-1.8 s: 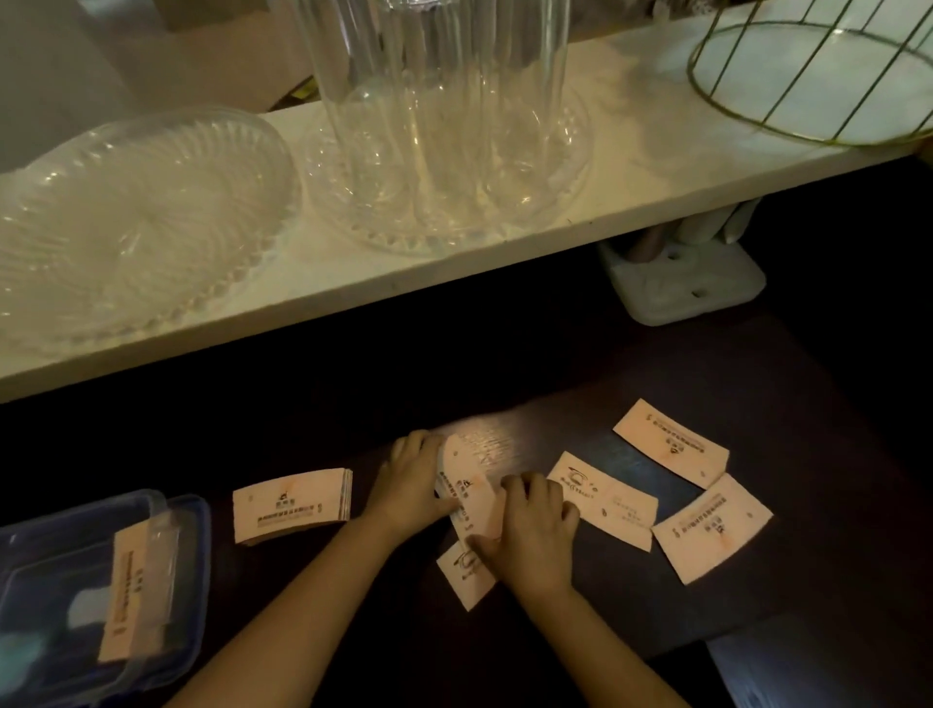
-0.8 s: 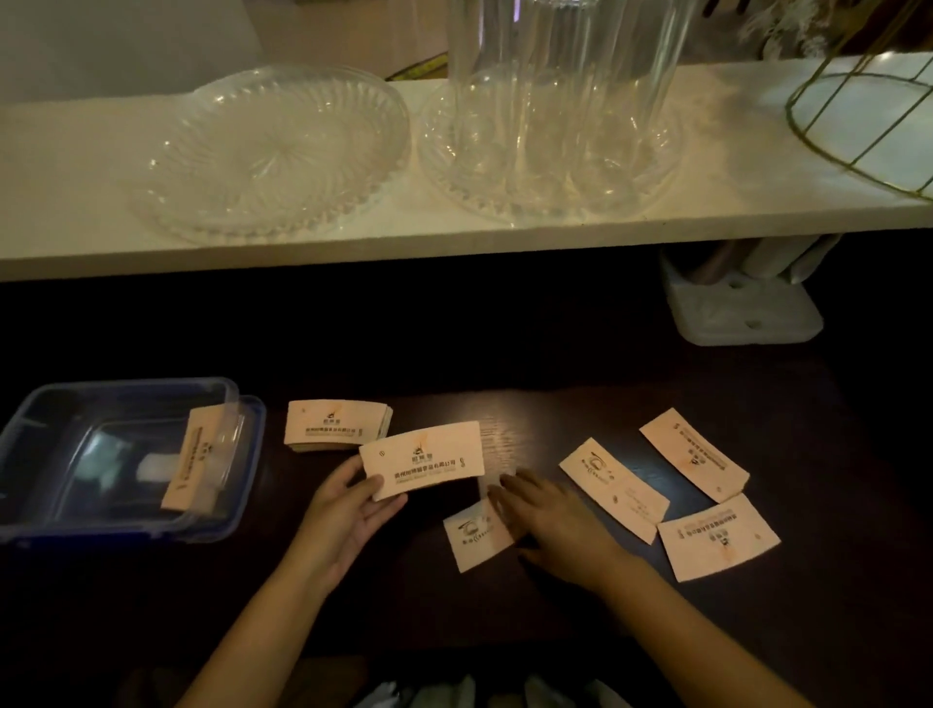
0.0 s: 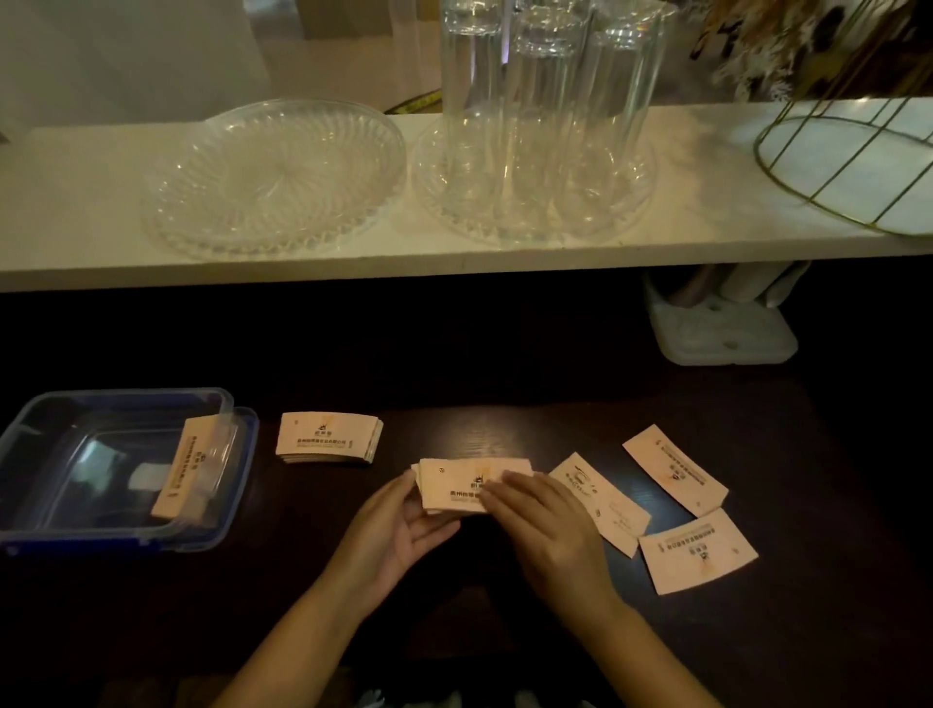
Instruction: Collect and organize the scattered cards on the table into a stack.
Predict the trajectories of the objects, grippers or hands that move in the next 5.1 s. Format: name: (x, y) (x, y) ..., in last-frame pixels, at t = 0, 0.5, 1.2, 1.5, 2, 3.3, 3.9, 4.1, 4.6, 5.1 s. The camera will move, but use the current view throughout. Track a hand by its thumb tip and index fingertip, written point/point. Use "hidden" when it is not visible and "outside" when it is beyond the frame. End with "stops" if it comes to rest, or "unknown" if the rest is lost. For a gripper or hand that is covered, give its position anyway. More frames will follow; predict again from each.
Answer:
pink printed card bunch: (469, 485) (464, 496) (455, 481) (495, 488) (503, 508) (564, 511) (546, 491) (520, 482) (496, 476) (481, 460)
pink printed card: (601, 502) (590, 495) (574, 481) (514, 529) hidden hidden hidden hidden hidden hidden
pink printed card: (697, 550) (697, 550) (697, 550) (697, 550) (698, 550) (676, 507) (557, 506) hidden hidden hidden
pink printed card: (675, 470) (675, 470) (675, 470) (675, 470) (675, 470) (675, 470) (675, 470) (670, 464) (641, 496) (548, 480)
left hand: (421, 477)/(440, 470) (429, 511)/(429, 488) (420, 499)/(422, 478) (470, 514)/(479, 491) (464, 516)/(467, 494) (522, 507)/(531, 493) (516, 496)/(518, 479) (488, 493)/(489, 471) (463, 490)/(461, 467) (465, 486)/(460, 459)
right hand: (496, 524)/(484, 491) (588, 532)/(612, 482) (613, 484)/(602, 477) (542, 501)/(540, 499) (652, 574)/(722, 536) (716, 530)/(718, 531) (595, 521)/(595, 478) (659, 495)/(695, 455) (660, 483)/(669, 487) (559, 496)/(591, 461)

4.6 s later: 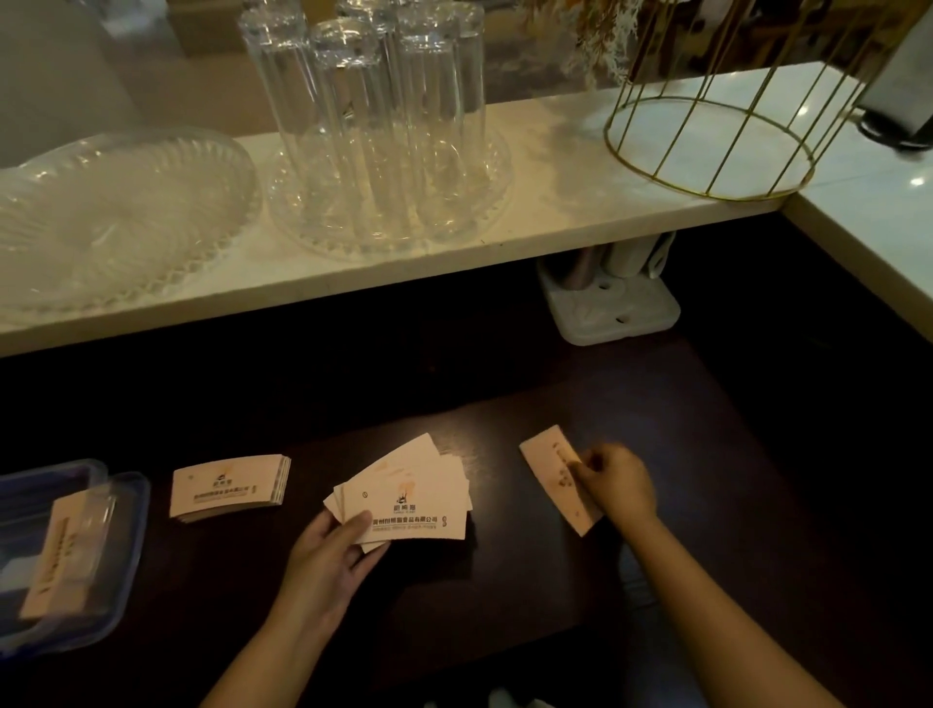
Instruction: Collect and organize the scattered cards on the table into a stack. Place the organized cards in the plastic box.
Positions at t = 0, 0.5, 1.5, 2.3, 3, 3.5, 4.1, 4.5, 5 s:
pink printed card bunch: (404, 493) (379, 482) (341, 579) (286, 573) hidden hidden hidden hidden hidden
pink printed card: (561, 479) (462, 485) hidden hidden hidden hidden hidden hidden hidden
stack of pink cards: (229, 486) (229, 486) (229, 486) (229, 486) (239, 485) (253, 513) (323, 547) (326, 549) (303, 542)
left hand: (369, 516)/(367, 491) (364, 514)/(359, 485) (300, 572)/(316, 574) (272, 589)/(237, 550) (204, 492)/(184, 474) (227, 540)/(203, 488) (270, 532)/(280, 510) (298, 541)/(298, 523) (290, 543)/(276, 522)
right hand: (569, 465)/(578, 467) (465, 501)/(493, 460) (366, 585)/(339, 533) (325, 556)/(315, 520) (268, 486)/(302, 451) (280, 529)/(298, 455) (356, 569)/(356, 499) (357, 562)/(355, 498) (315, 562)/(334, 527)

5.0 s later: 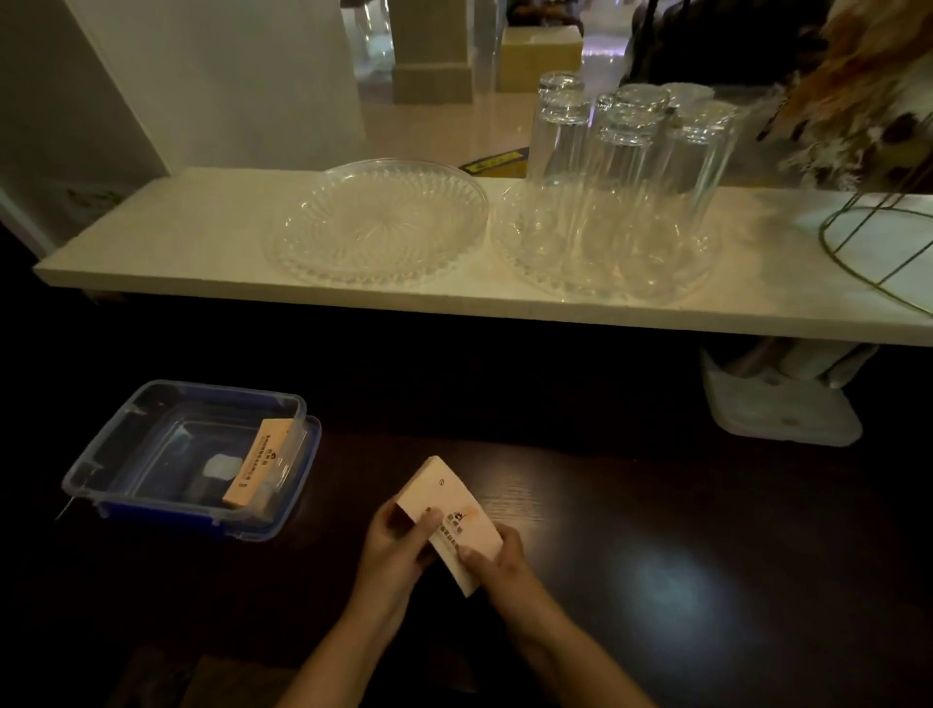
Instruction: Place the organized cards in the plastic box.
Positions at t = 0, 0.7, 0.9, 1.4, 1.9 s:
stack of pink cards: (450, 523) (389, 543) (302, 530) (179, 436) (231, 460)
left hand: (443, 519)/(431, 496) (377, 537)/(367, 513) (289, 523)/(294, 497) (169, 432)/(172, 425) (223, 456)/(228, 452)
right hand: (457, 544)/(474, 521) (396, 539)/(394, 531) (306, 526)/(308, 519) (213, 466)/(222, 444) (236, 475)/(250, 462)

